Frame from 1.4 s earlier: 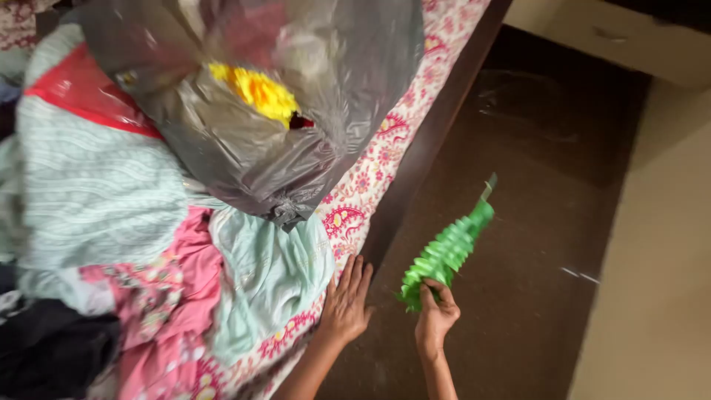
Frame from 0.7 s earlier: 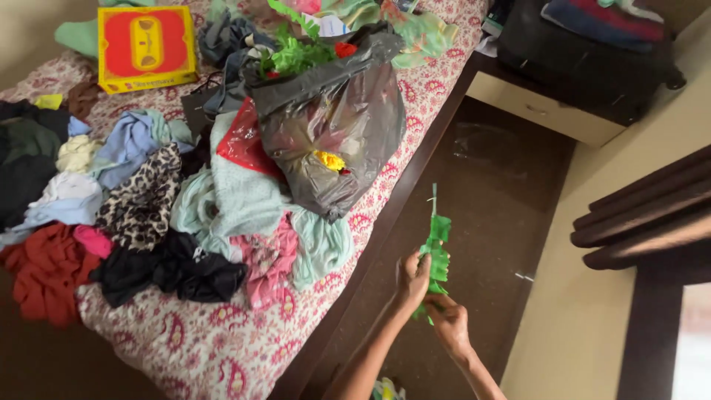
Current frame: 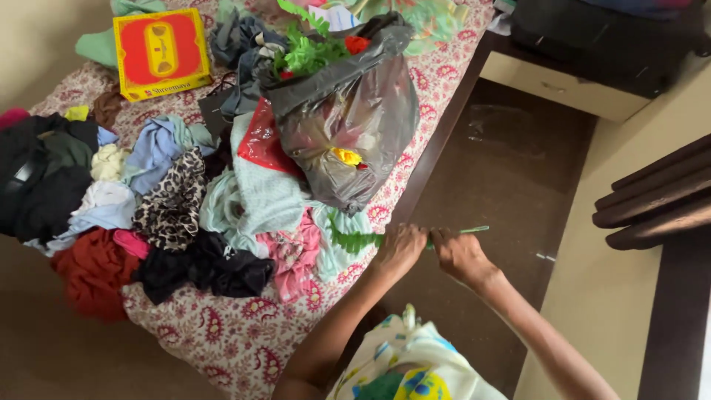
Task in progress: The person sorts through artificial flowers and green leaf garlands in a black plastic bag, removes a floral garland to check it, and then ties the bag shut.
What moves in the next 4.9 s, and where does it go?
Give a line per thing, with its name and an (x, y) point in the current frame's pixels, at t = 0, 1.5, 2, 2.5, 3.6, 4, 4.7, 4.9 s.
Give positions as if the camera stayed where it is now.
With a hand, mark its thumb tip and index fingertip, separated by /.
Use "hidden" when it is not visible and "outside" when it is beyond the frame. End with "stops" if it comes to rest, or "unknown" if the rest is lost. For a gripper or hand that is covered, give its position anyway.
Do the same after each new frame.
green artificial fern leaf: (389, 238) (414, 90) (358, 75) (346, 68) (381, 139) (367, 128) (385, 139) (392, 132)
left hand: (421, 236)/(418, 237) (410, 59)/(413, 53) (331, 40)/(324, 30) (318, 51)/(315, 41) (364, 158)/(363, 149) (371, 114)/(361, 114) (379, 136)/(370, 135) (388, 124)/(381, 122)
right hand: (442, 246)/(434, 231) (437, 129)/(436, 134) (396, 100)/(394, 105) (375, 75)/(375, 79) (389, 125)/(391, 126) (381, 120)/(384, 121) (400, 121)/(402, 121) (399, 115)/(400, 115)

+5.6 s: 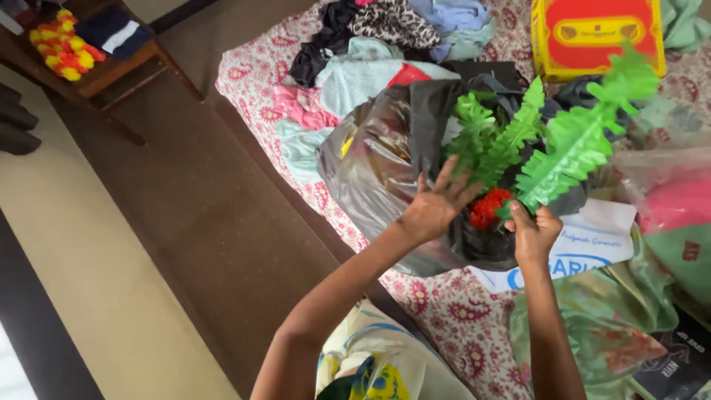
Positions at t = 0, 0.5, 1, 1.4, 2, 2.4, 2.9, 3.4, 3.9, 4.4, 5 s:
green artificial fern leaf: (575, 142) (556, 168) (434, 133) (414, 155) (472, 128) (390, 150) (380, 159) (512, 128) (511, 180) (527, 173) (586, 172)
black plastic bag: (422, 172) (413, 174) (405, 175) (402, 176) (393, 170) (394, 172) (395, 168) (399, 170) stops
red, yellow and white bouquet with ferns: (491, 178) (491, 178) (491, 178) (491, 178) (491, 178) (491, 178) (491, 178) (456, 194) (455, 209) (452, 206) (459, 194)
left hand: (445, 203)/(474, 176) (393, 251)/(396, 238) (411, 259)/(402, 250) (396, 264)/(397, 261) (401, 269)/(405, 263) (398, 270)/(404, 263) (412, 254)/(410, 240) (423, 219)/(413, 207) (410, 254)/(410, 220) (406, 237)/(401, 213) (399, 213)/(405, 198)
right hand: (515, 202)/(515, 200) (486, 213)/(485, 217) (436, 188)/(442, 182) (420, 216)/(423, 200) (449, 194)/(454, 193) (453, 194)/(450, 191) (428, 205)/(437, 209) (472, 195)/(472, 194) (467, 232)/(467, 232) (474, 225)/(472, 228) (506, 205)/(507, 209)

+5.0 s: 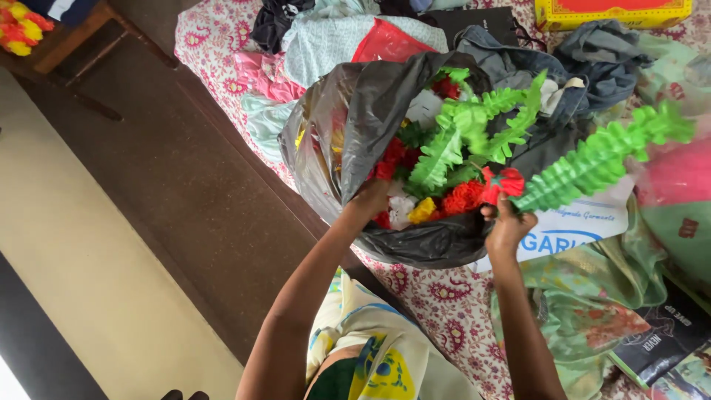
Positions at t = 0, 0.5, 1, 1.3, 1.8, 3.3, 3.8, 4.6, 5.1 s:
green artificial fern leaf: (594, 159) (532, 164) (553, 181) (551, 190) (626, 193) (370, 172) (345, 154) (379, 173) (369, 203)
red, yellow and white bouquet with ferns: (450, 189) (449, 208) (454, 208) (458, 211) (469, 193) (424, 173) (422, 171) (434, 174) (437, 173)
left hand: (390, 198)/(397, 181) (392, 230)/(413, 201) (400, 230)/(422, 205) (411, 233)/(411, 210) (414, 201)/(402, 160) (409, 166)/(409, 146) (414, 166)/(413, 151) (407, 185)/(411, 171) (412, 185)/(411, 169)
right hand: (503, 194)/(504, 197) (466, 202)/(472, 194) (483, 211)/(484, 209) (487, 214)/(488, 212) (525, 210)/(525, 207) (477, 152)/(473, 140) (455, 146)/(439, 128) (444, 155)/(456, 147) (467, 165)/(461, 153)

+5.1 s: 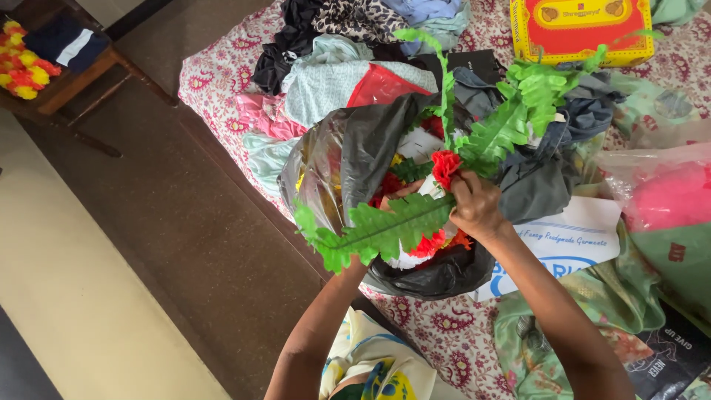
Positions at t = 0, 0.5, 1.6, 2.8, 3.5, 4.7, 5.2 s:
green artificial fern leaf: (372, 231) (374, 212) (597, 119) (645, 155) (533, 177) (428, 153) (384, 155)
black plastic bag: (380, 194) (380, 194) (380, 194) (380, 194) (378, 203) (375, 194) (362, 196)
red, yellow and white bouquet with ferns: (439, 200) (437, 207) (421, 198) (554, 211) (510, 246) (500, 235) (500, 235)
left hand: (412, 213)/(410, 198) (406, 211)/(415, 199) (424, 179)/(434, 161) (383, 224)/(386, 220) (408, 299)/(405, 300) (335, 229)/(334, 230) (324, 221)/(325, 218)
right hand: (463, 192)/(457, 181) (455, 187)/(458, 185) (523, 162)/(518, 162) (578, 214)/(591, 198) (530, 243)/(539, 239) (414, 209)/(410, 215) (382, 213)/(381, 218)

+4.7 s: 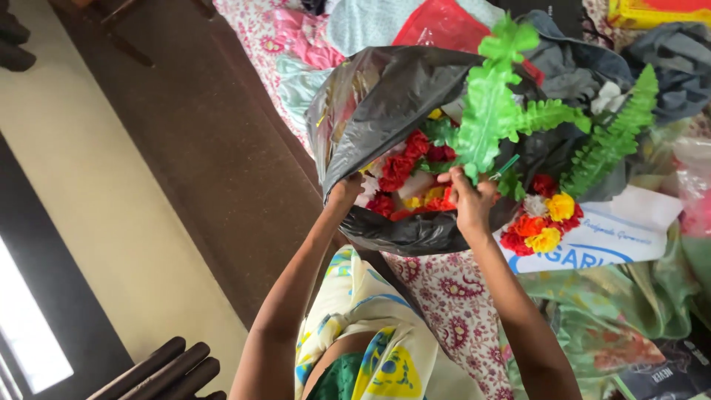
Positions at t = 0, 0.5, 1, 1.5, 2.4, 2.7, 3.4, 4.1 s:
green artificial fern leaf: (487, 106) (430, 100) (456, 104) (443, 119) (411, 136) (389, 163) (505, 130) (531, 147)
black plastic bag: (417, 144) (417, 145) (417, 144) (424, 145) (413, 144) (420, 153) (415, 151) (406, 156)
left hand: (361, 174)/(359, 175) (352, 165)/(354, 162) (405, 200)/(405, 189) (402, 177)/(402, 169) (394, 243)/(391, 242) (401, 265)/(401, 263) (442, 266)/(447, 253) (465, 275)/(463, 247)
right hand: (455, 168)/(449, 174) (416, 166)/(413, 171) (440, 170)/(446, 178) (427, 178)/(429, 184) (439, 177)/(442, 179) (410, 213)/(421, 210) (479, 213)/(486, 222) (479, 190)/(488, 177)

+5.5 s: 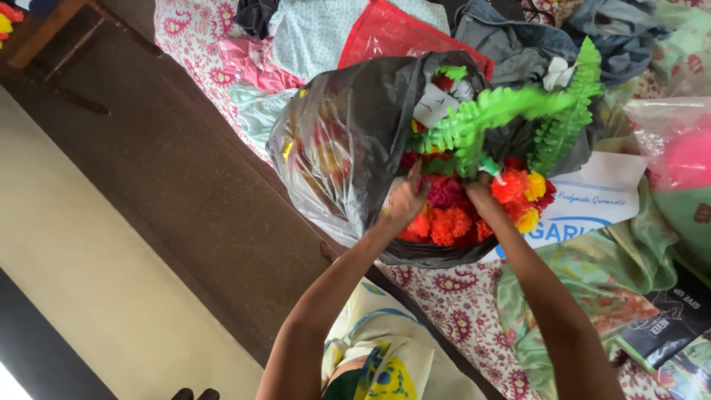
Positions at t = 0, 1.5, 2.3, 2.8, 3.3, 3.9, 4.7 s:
pink and yellow flower bouquet: (439, 191) (420, 198) (425, 186) (446, 193) (506, 167) (496, 172) (446, 182)
left hand: (430, 183)/(418, 157) (411, 260)/(412, 253) (414, 262)/(419, 253) (416, 254)/(426, 240) (422, 259)/(440, 241) (446, 192)/(428, 167) (418, 159)/(424, 118)
right hand: (462, 178)/(468, 159) (421, 184)/(419, 180) (437, 188)/(436, 182) (464, 188)/(465, 175) (537, 169)/(545, 159) (509, 199)/(500, 182) (469, 169)/(467, 153)

